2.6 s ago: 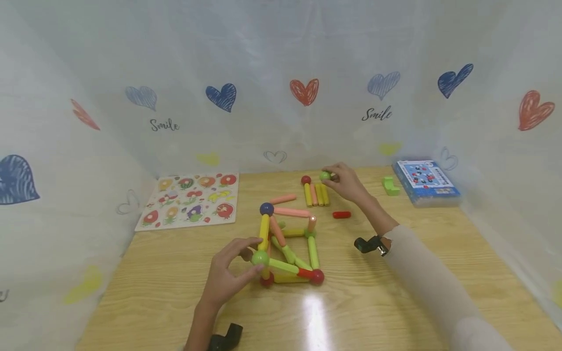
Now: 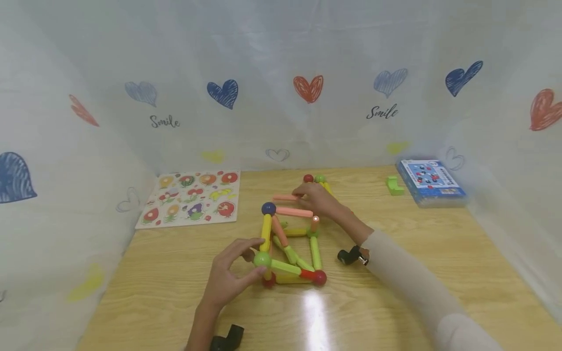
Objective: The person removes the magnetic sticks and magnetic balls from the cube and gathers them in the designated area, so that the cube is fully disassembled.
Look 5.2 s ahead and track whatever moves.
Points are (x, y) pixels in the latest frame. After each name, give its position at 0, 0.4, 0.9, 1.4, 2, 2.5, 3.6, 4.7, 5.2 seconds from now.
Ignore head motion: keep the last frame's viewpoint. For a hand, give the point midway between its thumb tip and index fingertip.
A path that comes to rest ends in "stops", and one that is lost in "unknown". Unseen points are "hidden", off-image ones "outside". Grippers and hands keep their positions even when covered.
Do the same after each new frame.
long pink magnetic stick: (286, 197) (308, 191) (338, 182) (337, 191) stops
long pink magnetic stick: (314, 224) (314, 224) (314, 224) (314, 224) (314, 224) (316, 224) (339, 224) (344, 193) (341, 195)
right hand: (292, 200) (314, 193) (341, 189) (340, 198) (330, 199) (315, 224) (346, 225) (346, 197) (340, 201)

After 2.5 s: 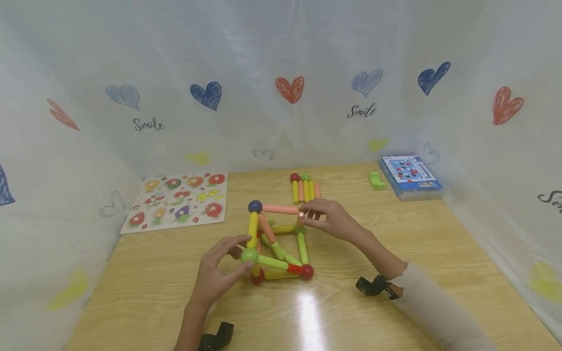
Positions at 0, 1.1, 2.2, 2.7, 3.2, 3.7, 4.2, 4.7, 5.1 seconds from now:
long pink magnetic stick: (301, 219) (323, 219) (328, 189) (324, 191) (321, 190) stops
long pink magnetic stick: (280, 209) (280, 209) (280, 209) (280, 209) (280, 209) (280, 209) (280, 208) (298, 204) (315, 194)
right hand: (300, 220) (330, 220) (331, 194) (325, 198) (319, 202) (308, 199) (289, 215) (304, 207) (322, 195)

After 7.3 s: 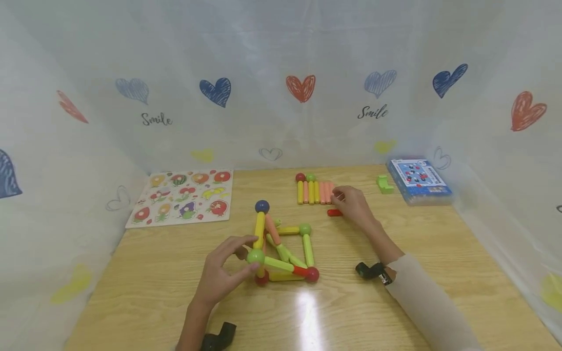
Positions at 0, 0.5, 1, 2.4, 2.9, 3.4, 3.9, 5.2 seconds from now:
short green magnetic stick: (284, 253) (284, 253) (285, 248) (335, 221) stops
long pink magnetic stick: (273, 230) (273, 230) (273, 230) (273, 230) (273, 230) (280, 226) (285, 232) (345, 187)
right hand: (329, 196) (286, 231) (280, 255) (333, 222) (323, 221) (283, 233) (291, 235) (347, 189)

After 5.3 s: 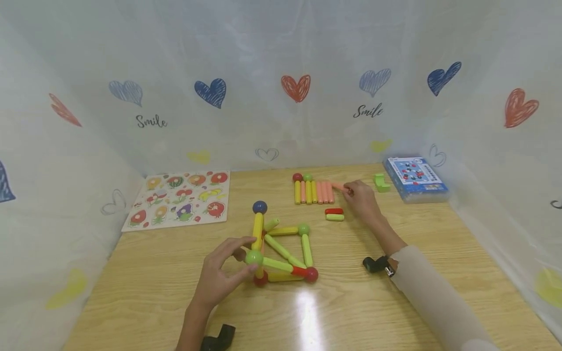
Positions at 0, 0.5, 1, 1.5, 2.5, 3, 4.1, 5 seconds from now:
short green magnetic stick: (272, 224) (272, 224) (272, 224) (270, 225) (314, 220) (333, 224) stops
right hand: (343, 190) (336, 197) (318, 203) (272, 226) (315, 221) (336, 227) (311, 249) (296, 277)

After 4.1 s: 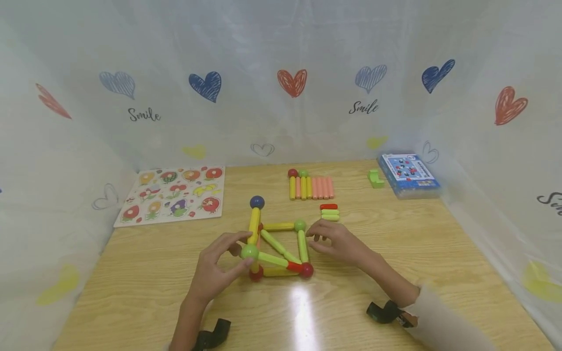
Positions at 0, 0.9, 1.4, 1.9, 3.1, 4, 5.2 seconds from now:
short red magnetic stick: (294, 266) (299, 267) (320, 234) (331, 225) stops
long green magnetic stick: (273, 259) (273, 259) (273, 259) (273, 259) (275, 262) (327, 204) (338, 184)
right hand: (306, 244) (292, 272) (317, 238) (330, 228) (284, 268) (337, 208) (341, 192)

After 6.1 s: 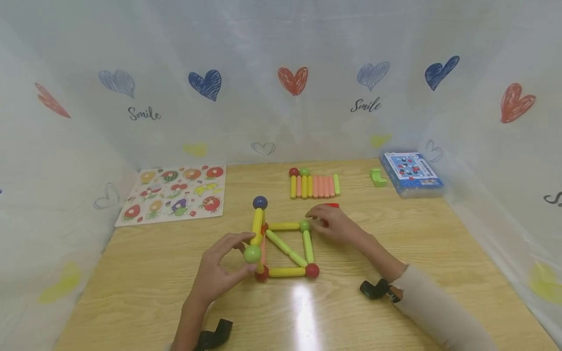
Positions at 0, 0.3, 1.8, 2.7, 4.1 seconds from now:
blue magnetic ball: (260, 203) (260, 201) (290, 206) (292, 203) (317, 168)
magnetic stick-and-ball cube frame: (279, 244) (278, 244) (268, 243) stops
left hand: (251, 253) (247, 249) (231, 204) (234, 205) (235, 207)
right hand: (308, 221) (302, 231) (299, 236) (283, 205) (313, 166)

